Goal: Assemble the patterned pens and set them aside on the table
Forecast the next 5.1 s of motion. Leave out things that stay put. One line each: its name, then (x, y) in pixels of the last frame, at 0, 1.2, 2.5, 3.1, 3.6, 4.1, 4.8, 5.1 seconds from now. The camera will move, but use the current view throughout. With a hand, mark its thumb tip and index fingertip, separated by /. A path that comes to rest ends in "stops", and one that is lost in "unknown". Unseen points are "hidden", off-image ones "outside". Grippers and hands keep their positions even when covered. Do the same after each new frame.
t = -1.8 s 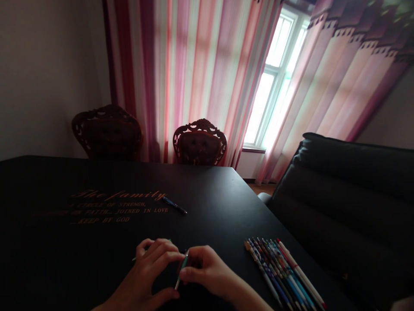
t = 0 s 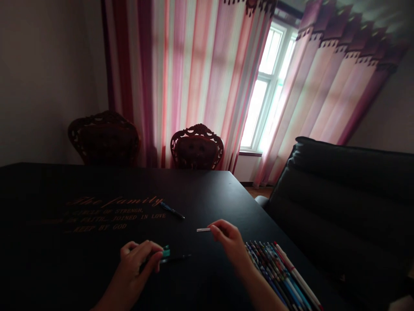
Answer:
teal pen grip section: (165, 253) (168, 259) (167, 273) (203, 238) (201, 239) (185, 256) (196, 242) (192, 247)
pen ink refill: (176, 258) (176, 258) (176, 258) (173, 260) (168, 250) (172, 259) (179, 244) (180, 251)
left hand: (166, 260)/(163, 259) (168, 261)/(168, 259) (173, 277)/(173, 277) (154, 263)/(157, 264) (156, 256)/(156, 255) (161, 260)/(161, 256) (157, 254)/(157, 253) (161, 260)/(162, 257)
right hand: (208, 228)/(206, 232) (191, 252)/(189, 249) (172, 275)/(182, 273) (204, 237)/(205, 236) (203, 239)/(205, 238) (189, 257)/(190, 254) (201, 243)/(201, 241) (197, 250)/(196, 244)

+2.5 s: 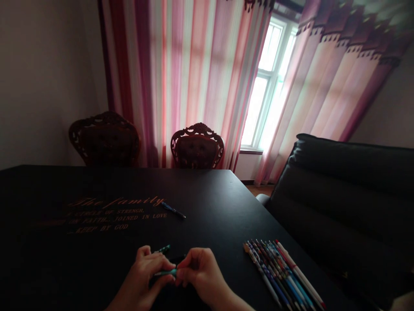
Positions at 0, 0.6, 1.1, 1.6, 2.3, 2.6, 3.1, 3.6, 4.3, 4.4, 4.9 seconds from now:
green patterned pen barrel: (160, 251) (160, 251) (160, 251) (160, 251) (155, 251) (160, 256) (158, 260) (158, 260) (157, 261) (158, 262) (166, 243)
teal pen grip section: (168, 272) (204, 237) (202, 238) (186, 255) (197, 241) (193, 247) (189, 254) (188, 255) (185, 255) (187, 255) (192, 242)
pen ink refill: (177, 258) (175, 259) (169, 249) (173, 258) (180, 243) (181, 250) hidden hidden hidden hidden hidden
left hand: (174, 277)/(174, 276) (156, 262)/(159, 263) (158, 255)/(157, 254) (163, 259)/(162, 255) (158, 254)/(159, 252) (162, 259)/(164, 256) (164, 264)/(165, 261) (165, 262)/(165, 259) (164, 263)/(164, 261) (165, 264)/(165, 263) (151, 235)/(163, 238)
right hand: (173, 275)/(183, 272) (205, 237)/(206, 235) (204, 238)/(206, 237) (191, 257)/(192, 253) (202, 242)/(202, 240) (198, 249)/(197, 244) (195, 244)/(197, 263) (194, 246)/(198, 264) (192, 248)/(196, 265) (193, 245)/(193, 266) (196, 247)/(198, 244)

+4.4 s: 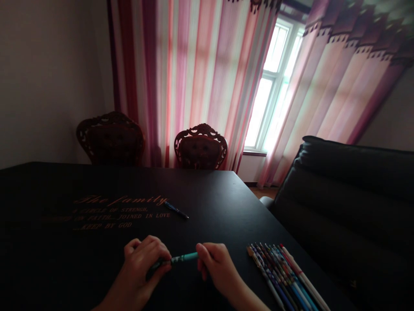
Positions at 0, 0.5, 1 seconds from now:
green patterned pen barrel: (165, 261) (169, 242) (176, 242)
teal pen grip section: (190, 256) (195, 243) (195, 248)
left hand: (168, 263)/(168, 263) (155, 233)/(166, 237) (156, 235)/(168, 237)
right hand: (196, 245)/(196, 266) (199, 248)/(202, 244) (202, 251)/(201, 249)

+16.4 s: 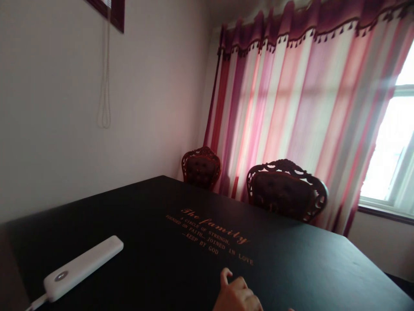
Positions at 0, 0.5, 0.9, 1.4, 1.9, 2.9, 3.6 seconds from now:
dark blue patterned pen: hidden outside outside outside outside (277, 310) (277, 309)
left hand: outside outside outside outside outside/(264, 310) (264, 304)/(259, 305) (261, 301)/(257, 305)

